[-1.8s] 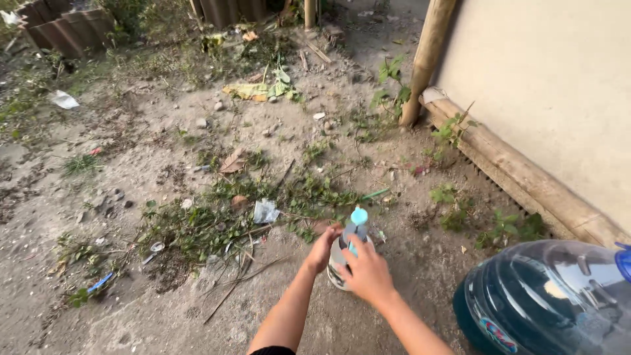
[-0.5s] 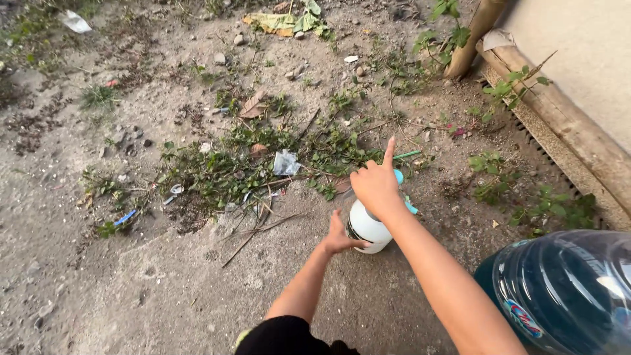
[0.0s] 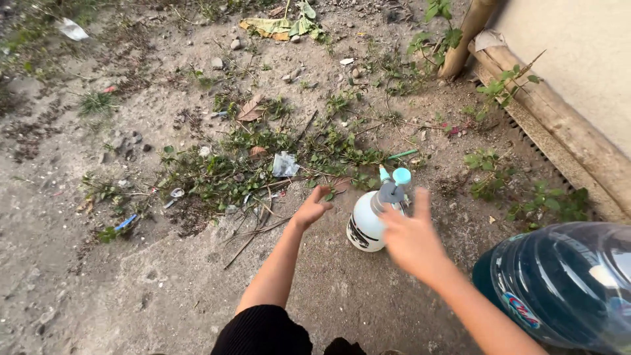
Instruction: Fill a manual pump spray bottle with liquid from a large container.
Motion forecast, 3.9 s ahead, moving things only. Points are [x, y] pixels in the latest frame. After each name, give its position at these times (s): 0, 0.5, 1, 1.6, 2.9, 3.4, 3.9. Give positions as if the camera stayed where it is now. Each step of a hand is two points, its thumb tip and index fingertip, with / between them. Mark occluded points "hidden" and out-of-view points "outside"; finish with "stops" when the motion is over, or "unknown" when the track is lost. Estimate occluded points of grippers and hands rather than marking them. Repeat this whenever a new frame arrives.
white translucent spray bottle body: [368, 224] [374, 225] [379, 223] [380, 226] [337, 213] [338, 220] [338, 220]
grey and turquoise pump sprayer head: [390, 193] [383, 197] [423, 158] [511, 205] [430, 244] stops
large clear blue water jug: [560, 288] [560, 288] [560, 288] [560, 288] [560, 288] [603, 291] [605, 324]
left hand: [333, 206]/[329, 186] [387, 234]/[370, 192] [382, 238]/[373, 193] [383, 233]/[379, 208] [338, 208]/[320, 186] [525, 231]/[502, 189] outside
right hand: [392, 234]/[391, 230] [391, 214]/[401, 190] [439, 173]/[439, 147] [509, 224]/[519, 207] [453, 260]/[453, 256] outside outside/[622, 348]

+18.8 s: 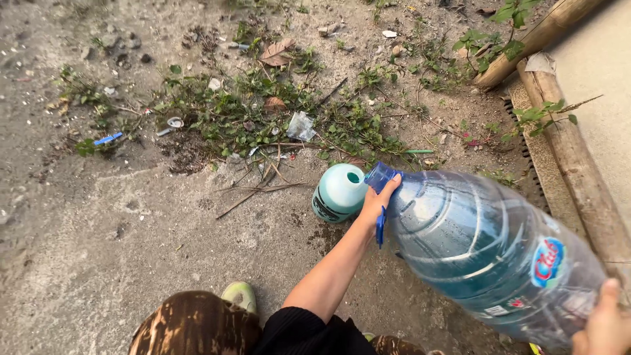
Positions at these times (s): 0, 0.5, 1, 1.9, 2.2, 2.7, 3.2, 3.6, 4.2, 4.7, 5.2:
grey and turquoise pump sprayer head: hidden [423, 240] [423, 240] [420, 242] [485, 235] [539, 190] [470, 139] [362, 160] [346, 174] stops
large clear blue water jug: [490, 251] [475, 274] [542, 326] [507, 306] stops
left hand: [398, 179]/[397, 177] [497, 216]/[466, 192] outside/[589, 291] [518, 263]/[494, 221] [364, 151]/[355, 139] [311, 188]/[311, 170] [320, 193]/[319, 174] [318, 194]/[314, 171] [318, 196]/[315, 175] [356, 210]/[330, 172] [287, 167]/[261, 155]

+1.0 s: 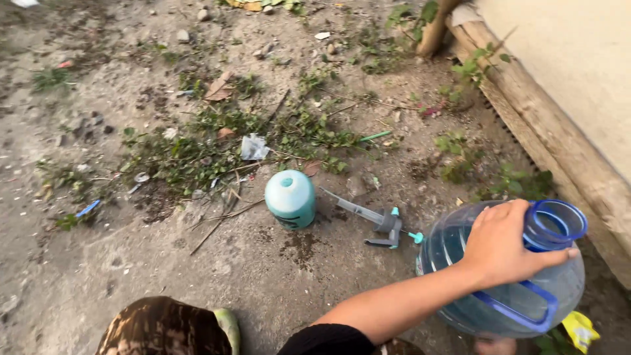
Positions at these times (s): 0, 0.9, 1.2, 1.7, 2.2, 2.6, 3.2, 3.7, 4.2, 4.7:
white translucent spray bottle body: [291, 199] [291, 199] [291, 199] [291, 199] [288, 196] [287, 197] [284, 200] [270, 193] [268, 200] [268, 200]
grey and turquoise pump sprayer head: [389, 224] [384, 220] [401, 194] [337, 139] [245, 113] [206, 158] [239, 175] [252, 173] [249, 176] [256, 177]
large clear blue water jug: [503, 271] [493, 261] stops
left hand: [570, 259]/[524, 221] [450, 213]/[425, 179] [275, 149]/[268, 141] [259, 197]/[255, 180] [268, 200]/[263, 182] [267, 201]/[259, 181] [268, 203]/[262, 184] [289, 206]/[261, 177] [223, 184]/[198, 180] [219, 184]/[205, 178]

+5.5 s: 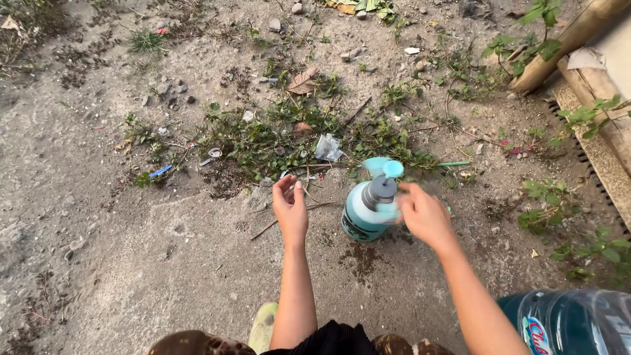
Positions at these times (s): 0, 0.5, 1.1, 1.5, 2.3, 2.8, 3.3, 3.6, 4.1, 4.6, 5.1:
left hand: [297, 183]/[289, 176] [290, 183]/[283, 177] [297, 184]/[291, 178] [370, 235]/[345, 188] [370, 219]/[349, 186] [330, 188]/[310, 171] [375, 219]/[358, 191] [376, 226]/[358, 191] [379, 230]/[348, 188] [379, 226]/[343, 186] [379, 223]/[346, 187]
right hand: [410, 199]/[401, 181] [410, 207]/[399, 189] [429, 197]/[433, 170] [404, 191]/[386, 167] [412, 190]/[407, 175] [397, 216]/[398, 194] [388, 205]/[392, 202] [394, 204]/[375, 160] [372, 206]/[395, 180] [380, 200]/[404, 189] [379, 201]/[394, 199]

